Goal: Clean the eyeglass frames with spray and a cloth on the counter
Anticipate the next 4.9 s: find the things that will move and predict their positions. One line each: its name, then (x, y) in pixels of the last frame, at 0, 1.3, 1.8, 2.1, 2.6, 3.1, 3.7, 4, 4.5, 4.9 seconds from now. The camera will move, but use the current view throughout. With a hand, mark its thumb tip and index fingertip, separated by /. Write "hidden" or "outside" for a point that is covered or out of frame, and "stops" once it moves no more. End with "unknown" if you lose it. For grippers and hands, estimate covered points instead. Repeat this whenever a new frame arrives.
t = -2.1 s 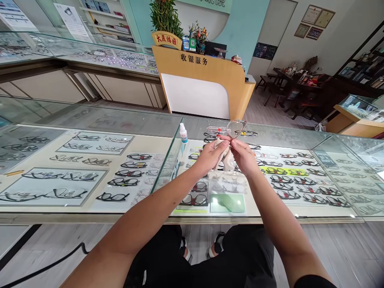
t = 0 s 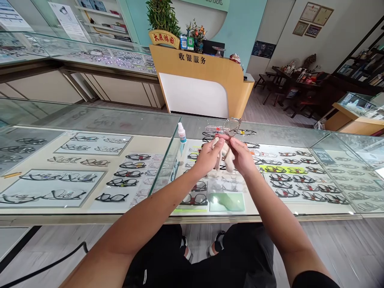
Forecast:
clear-framed eyeglasses: (230, 131) (231, 136) (228, 134) (221, 134) (219, 138) (249, 132) (243, 133) (243, 135) (234, 145) (237, 151)
beige cleaning cloth: (226, 154) (218, 145) (214, 140) (217, 137) (211, 144) (214, 152) (236, 196) (229, 195) stops
left hand: (227, 138)/(225, 149) (213, 127)/(215, 139) (211, 125)/(216, 134) (217, 131)/(220, 138) (221, 132)/(218, 141) (222, 135)/(219, 146) (228, 189)/(237, 186) (228, 176)/(235, 178) (230, 154)/(220, 122) (235, 158)/(225, 134)
right hand: (230, 138)/(219, 137) (239, 133)/(230, 136) (235, 137)/(227, 144) (229, 141)/(223, 148) (219, 149)/(214, 159) (254, 130)/(245, 135) (249, 133)/(241, 138) (249, 134)/(240, 142) (246, 143)/(235, 159) (255, 142)/(236, 162)

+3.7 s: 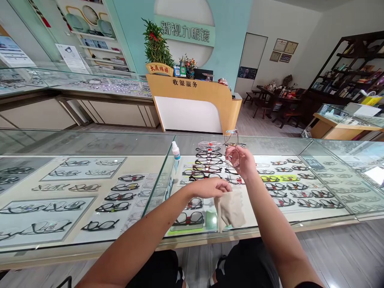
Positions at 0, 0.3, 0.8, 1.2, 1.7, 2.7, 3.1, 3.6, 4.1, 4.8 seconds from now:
clear-framed eyeglasses: (232, 147) (231, 149) (224, 158) (226, 163) (213, 147) (212, 103) (212, 102) (214, 104) (212, 104) (210, 104)
left hand: (222, 201)/(231, 198) (221, 188)/(229, 190) (221, 167)/(210, 139) (225, 171)/(215, 149) (211, 153)/(195, 140) (209, 112)/(186, 89) (204, 114)/(187, 90) (209, 116)/(187, 90) (210, 116)/(185, 87) (210, 116)/(184, 86)
right hand: (236, 146)/(230, 151) (236, 147)/(229, 155) (233, 156)/(226, 171) (240, 154)/(227, 174) (220, 156)/(225, 142) (220, 112)/(235, 90) (220, 115)/(234, 93) (224, 120)/(233, 98) (222, 120)/(229, 101) (220, 120)/(226, 106)

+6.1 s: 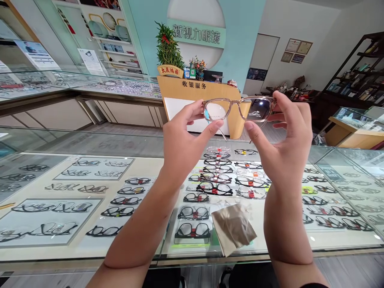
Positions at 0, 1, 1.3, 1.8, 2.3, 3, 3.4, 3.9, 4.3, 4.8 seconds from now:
clear-framed eyeglasses: (238, 109) (230, 112) (228, 113) (229, 106) (229, 109) (231, 111) stops
left hand: (221, 123)/(209, 102) (226, 122)/(199, 99) (225, 123)/(200, 101) (221, 121)/(197, 88) (217, 122)/(184, 84) (221, 124)/(188, 86) (222, 124)/(194, 91) (223, 126)/(189, 85) (224, 126)/(194, 90) (226, 128)/(197, 93)
right hand: (248, 126)/(268, 92) (244, 127)/(251, 104) (244, 128)/(250, 105) (244, 126)/(260, 91) (269, 116)/(271, 95) (270, 112)/(263, 100) (270, 110)/(266, 102) (272, 110)/(264, 100) (276, 110)/(263, 97) (277, 109)/(260, 101)

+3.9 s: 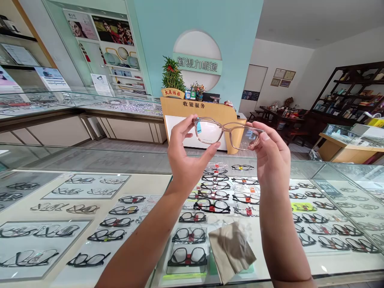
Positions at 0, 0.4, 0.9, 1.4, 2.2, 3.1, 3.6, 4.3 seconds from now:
clear-framed eyeglasses: (227, 134) (228, 135) (229, 135) (229, 134) (229, 134) (229, 135) (226, 135) (227, 147)
left hand: (220, 145)/(193, 115) (221, 145)/(197, 118) (223, 147)/(200, 120) (220, 142)/(198, 117) (219, 142)/(201, 117) (220, 143)/(203, 120) (220, 145)/(199, 121) (215, 152)/(212, 125)
right hand: (259, 133)/(253, 125) (261, 134)/(251, 124) (262, 133)/(250, 126) (261, 132)/(251, 125) (260, 133)/(251, 125) (258, 133)/(255, 133) (256, 133)/(253, 136) (236, 146)/(234, 145)

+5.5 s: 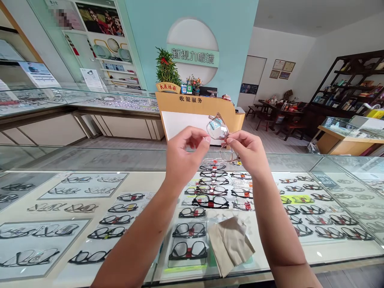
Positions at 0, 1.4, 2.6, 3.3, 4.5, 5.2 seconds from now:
clear-framed eyeglasses: (224, 139) (238, 162) (242, 171) stops
black eyeglasses with yellow tag: (239, 162) (239, 162) (239, 162) (239, 160) (206, 170) (215, 175)
left hand: (209, 138)/(209, 138) (230, 165)/(227, 167) (242, 166)/(241, 166) (241, 161)/(240, 161) (207, 171)/(202, 172) (214, 177)/(210, 178)
right hand: (226, 139)/(225, 143) (282, 156)/(281, 170) (285, 160)/(282, 171) (287, 160)/(281, 170) (229, 172)/(232, 180) (225, 175)/(229, 183)

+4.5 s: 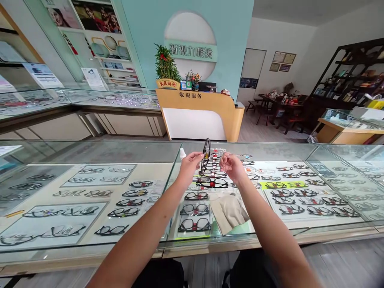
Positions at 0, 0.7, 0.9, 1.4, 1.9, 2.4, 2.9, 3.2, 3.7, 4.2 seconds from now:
black eyeglasses with yellow tag: (206, 155) (214, 159) (214, 159) (216, 159) (215, 159) (213, 160) (217, 163) (216, 162) (212, 157) (207, 150)
left hand: (206, 154)/(202, 156) (213, 159)/(209, 161) (213, 159)/(209, 161) (217, 162)/(214, 162) (215, 161)/(212, 161) (210, 161)/(208, 163) (215, 165)/(214, 166) (215, 163)/(213, 166) (210, 158)/(208, 160) (207, 155)/(205, 156)
right hand: (225, 153)/(228, 161) (222, 157)/(226, 164) (218, 161)/(222, 163) (216, 163)/(221, 163) (215, 161)/(219, 161) (229, 153)/(229, 152) (219, 161)/(221, 162) (221, 160)/(220, 155) (224, 160)/(219, 155) (222, 158)/(224, 150)

